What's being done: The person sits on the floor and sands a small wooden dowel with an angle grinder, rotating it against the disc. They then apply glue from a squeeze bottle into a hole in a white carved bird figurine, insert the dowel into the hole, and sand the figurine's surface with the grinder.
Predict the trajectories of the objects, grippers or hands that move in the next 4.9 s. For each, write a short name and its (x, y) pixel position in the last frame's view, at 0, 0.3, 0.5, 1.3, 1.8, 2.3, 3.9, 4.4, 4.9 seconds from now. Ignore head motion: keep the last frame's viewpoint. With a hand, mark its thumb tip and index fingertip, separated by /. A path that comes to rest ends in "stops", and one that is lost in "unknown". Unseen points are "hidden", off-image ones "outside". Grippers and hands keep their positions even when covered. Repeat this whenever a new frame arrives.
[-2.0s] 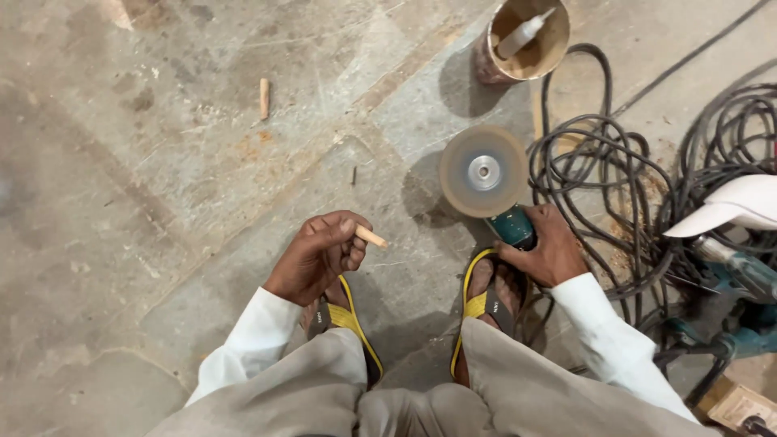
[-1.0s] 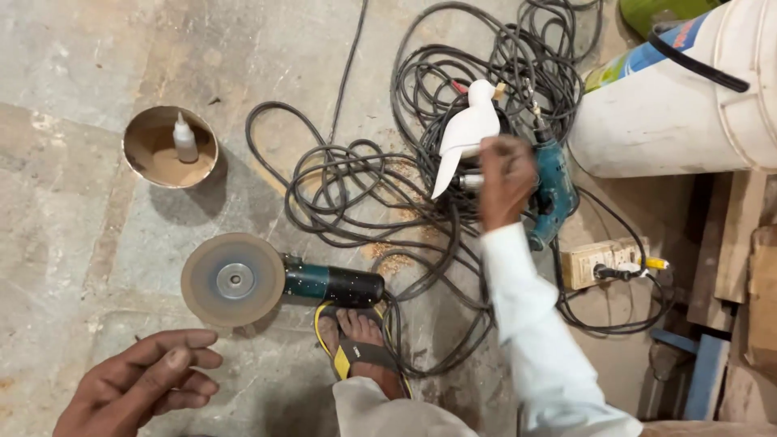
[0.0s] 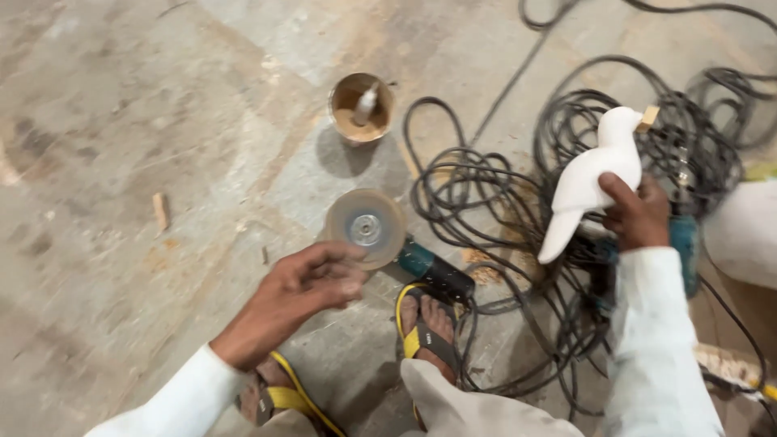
small wooden dowel: hidden hidden hidden (310, 277) (308, 281) (333, 280) hidden hidden hidden
white carved bird figurine: (597, 177) (371, 213) (279, 243) (290, 278) (294, 277) (306, 280) hidden hidden hidden
teal and silver electric drill: (605, 232) (605, 232) (605, 232) (605, 232) (605, 232) (605, 232) (605, 232) (605, 232) (595, 263)
left hand: (354, 284)/(363, 254) (362, 277)/(349, 205) (268, 270)/(281, 227) (241, 296)/(278, 256) (273, 295)/(285, 259) (286, 293)/(303, 265) unknown
right hand: (602, 178)/(614, 172) (361, 261)/(390, 175) (291, 295)/(290, 199) (320, 293)/(306, 268) (322, 289)/(316, 274) (323, 305)/(314, 265) (464, 315)/(462, 306) (472, 297)/(469, 285) (579, 298)/(600, 288)

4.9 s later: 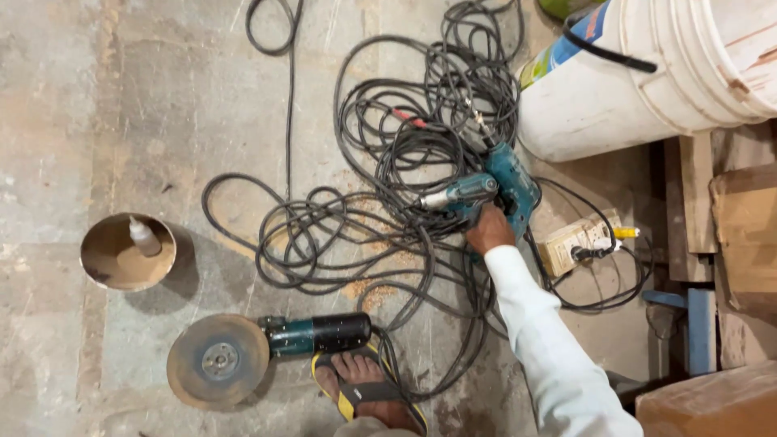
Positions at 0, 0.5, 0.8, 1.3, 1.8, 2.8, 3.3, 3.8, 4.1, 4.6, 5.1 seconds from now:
small wooden dowel: hidden (247, 260) (245, 247) (225, 263) (205, 258) (194, 280) (204, 291) (219, 271) (192, 296) (166, 310) (197, 310)
white carved bird figurine: hidden (180, 282) (192, 273) (164, 290) (147, 282) (146, 305) (150, 318) (166, 294) (157, 315) (139, 321) (81, 304)
teal and silver electric drill: (467, 192) (505, 198) (471, 222) (527, 301) (537, 305) (356, 292) (351, 265) (359, 275) (373, 207) (392, 223) (394, 223)
left hand: outside/(16, 364) (126, 287)/(168, 248) (129, 274)/(180, 230) (96, 300)/(149, 238) (51, 291)/(132, 231) (25, 319)/(110, 239) (41, 329)/(111, 256) (66, 311)/(139, 243) (37, 330)/(131, 248) (16, 328)/(120, 259) (93, 317)/(117, 247)
right hand: (474, 228)/(484, 209) (484, 239)/(502, 227) (459, 258)/(428, 259) (402, 305)/(398, 283) (402, 304)/(409, 278) (343, 355)/(352, 307) (331, 330)/(336, 302) (326, 345)/(323, 314) (364, 261)/(371, 250) (407, 255)/(421, 243) (226, 287)/(219, 339)

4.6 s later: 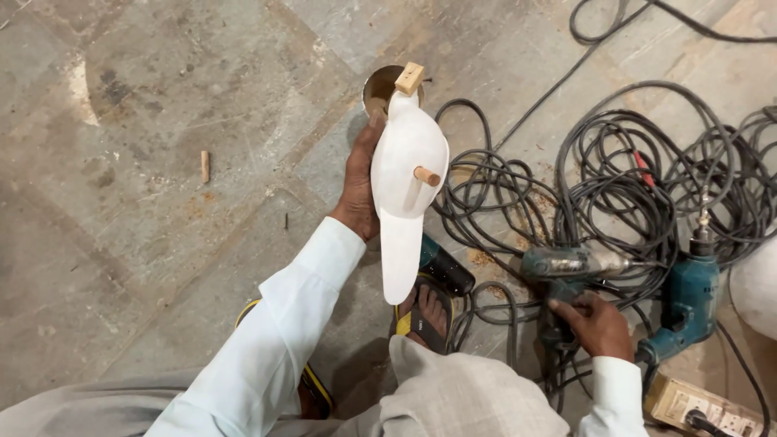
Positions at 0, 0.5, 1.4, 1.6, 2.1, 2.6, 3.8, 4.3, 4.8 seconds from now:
teal and black angle grinder with sanding disc: (427, 252) (427, 252) (427, 252) (427, 252) (427, 252) (427, 252) (423, 264) (447, 259) (451, 268)
small wooden dowel: (426, 176) (483, 184) (342, 238) (338, 241) (324, 247) (312, 252) (302, 261) (321, 252) (325, 253)
white carved bird figurine: (408, 170) (444, 124) (293, 222) (292, 229) (291, 242) (281, 257) (256, 261) (279, 252) (282, 254)
teal and silver electric drill: (568, 265) (592, 262) stops
left hand: (376, 116)/(424, 125) (474, 132)/(469, 110) (309, 221)/(301, 195) (307, 231)/(298, 205) (304, 242)/(294, 219) (241, 233)/(288, 229) (258, 252)/(253, 235) (284, 244)/(274, 229) (295, 250)/(273, 231)
right hand: (558, 301)/(577, 303) (514, 185)/(460, 218) (349, 240)/(348, 233) (343, 236)/(347, 241) (338, 251)/(341, 275) (468, 216)/(479, 236) (441, 265)/(434, 273) (473, 283)/(459, 271) (463, 287)/(469, 274)

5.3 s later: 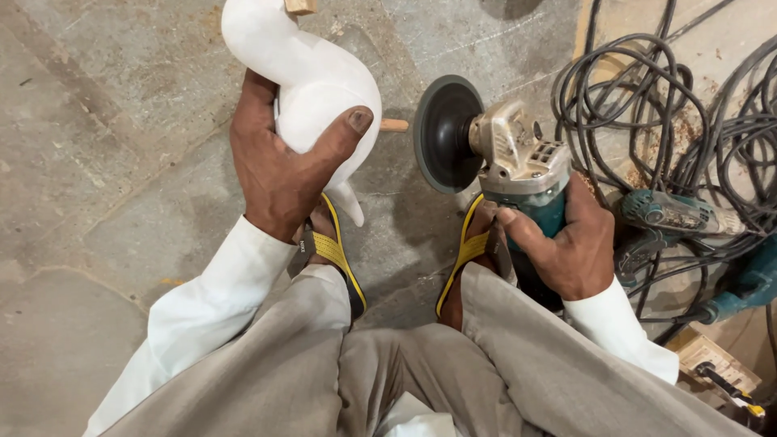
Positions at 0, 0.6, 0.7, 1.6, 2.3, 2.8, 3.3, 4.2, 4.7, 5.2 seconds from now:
teal and black angle grinder with sanding disc: (510, 176) (500, 176) (505, 177) (493, 176) (501, 179) (509, 181) (506, 149) (522, 129) (531, 140) (524, 118)
small wooden dowel: (393, 125) (393, 126) (397, 126) hidden (394, 126) (393, 126) (331, 119) (239, 131) (245, 142) (227, 132)
white carved bird figurine: (325, 109) (338, 112) (338, 110) (338, 110) (334, 111) (332, 113) (287, 125) (244, 125) (243, 120) (227, 103)
left hand: (360, 118)/(309, 63) (374, 123)/(318, 63) (374, 123)/(318, 63) (376, 113)/(322, 50) (364, 102)/(314, 57) (356, 91)/(315, 59) (216, 68)/(282, 66) (135, 91)/(278, 58) (137, 85)/(279, 68) (118, 60)/(271, 46)
right hand: (505, 211)/(538, 170) (488, 214)/(526, 166) (488, 212)/(526, 167) (480, 217)/(521, 171) (486, 216)/(529, 171) (493, 215)/(536, 170) (533, 153)/(502, 154) (518, 181)/(543, 134) (520, 173)/(550, 133) outside

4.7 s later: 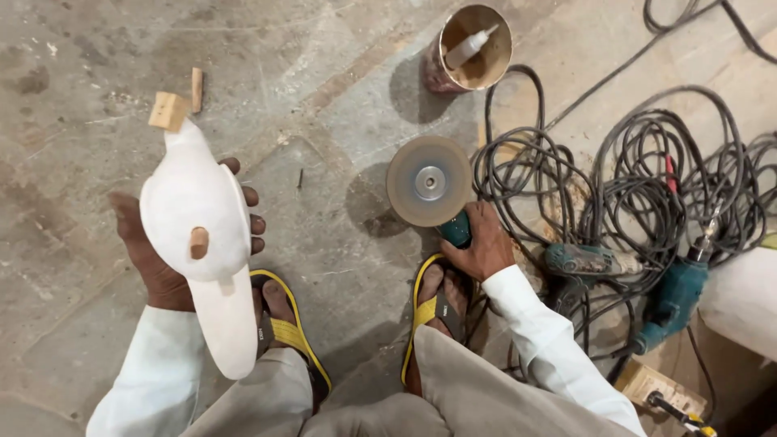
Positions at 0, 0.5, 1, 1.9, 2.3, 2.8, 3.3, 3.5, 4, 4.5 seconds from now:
teal and black angle grinder with sanding disc: (444, 215) (421, 193) stops
small wooden dowel: (199, 243) (184, 237) (233, 249) (259, 247) (302, 226) (321, 248) (322, 257) (323, 258) stops
white carved bird figurine: (198, 225) (185, 214) (226, 225) (244, 224) (262, 208) (277, 215) (279, 221) (282, 223) stops
small white glue squeeze bottle: (467, 49) (467, 49) (467, 49) (447, 37) (508, 47) (386, 231) (381, 235) stops
left hand: (106, 208)/(229, 180) (96, 193)/(223, 165) (140, 192)/(250, 174) (168, 187)/(267, 177) (209, 188)/(253, 172) (260, 204)/(282, 175) (268, 214)/(290, 178) (273, 216)/(293, 182) stops
right hand: (444, 241)/(461, 207) (550, 90)/(562, 78) (483, 44)/(467, 14) (455, 44)/(450, 21) (482, 69)/(499, 47) (363, 251)/(358, 219) (355, 256)/(344, 224) stops

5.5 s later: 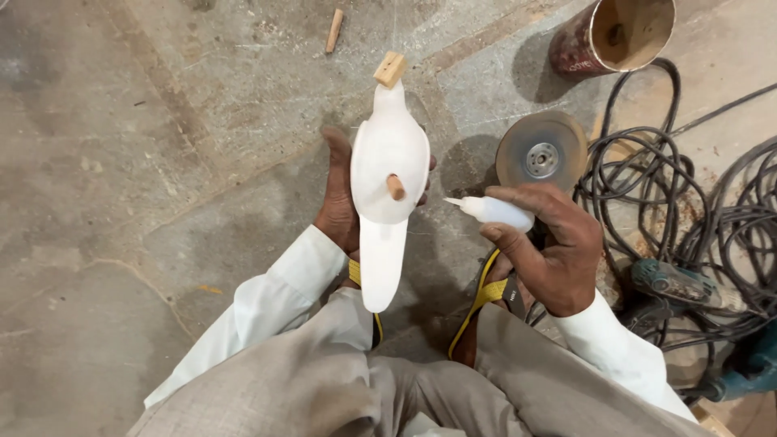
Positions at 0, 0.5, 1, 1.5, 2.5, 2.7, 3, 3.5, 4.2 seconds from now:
small wooden dowel: (396, 187) (405, 169) (421, 166) (425, 164) (458, 164) (457, 164) (446, 167) (401, 217) (395, 214)
white carved bird figurine: (390, 174) (403, 183) (411, 187) (413, 188) (414, 179) (413, 179) (412, 185) (399, 193) (386, 184)
small white glue squeeze bottle: (498, 212) (476, 204) (467, 197) (469, 197) (479, 208) (478, 208) (515, 196) (738, 67) (617, 38)
left hand: (324, 131)/(412, 137) (350, 129)/(426, 151) (357, 136)/(438, 159) (361, 138)/(438, 159) (378, 147)/(414, 149) (377, 149)/(410, 147) (364, 143)/(426, 154) (349, 138)/(429, 155) (328, 140)/(409, 147)
right hand: (487, 228)/(494, 193) (460, 218)/(478, 186) (453, 214)/(471, 181) (456, 212)/(472, 182) (460, 212)/(486, 189) (460, 212)/(486, 192) (500, 203)/(513, 189) (724, 68)/(740, 49) (643, 126)/(655, 115)

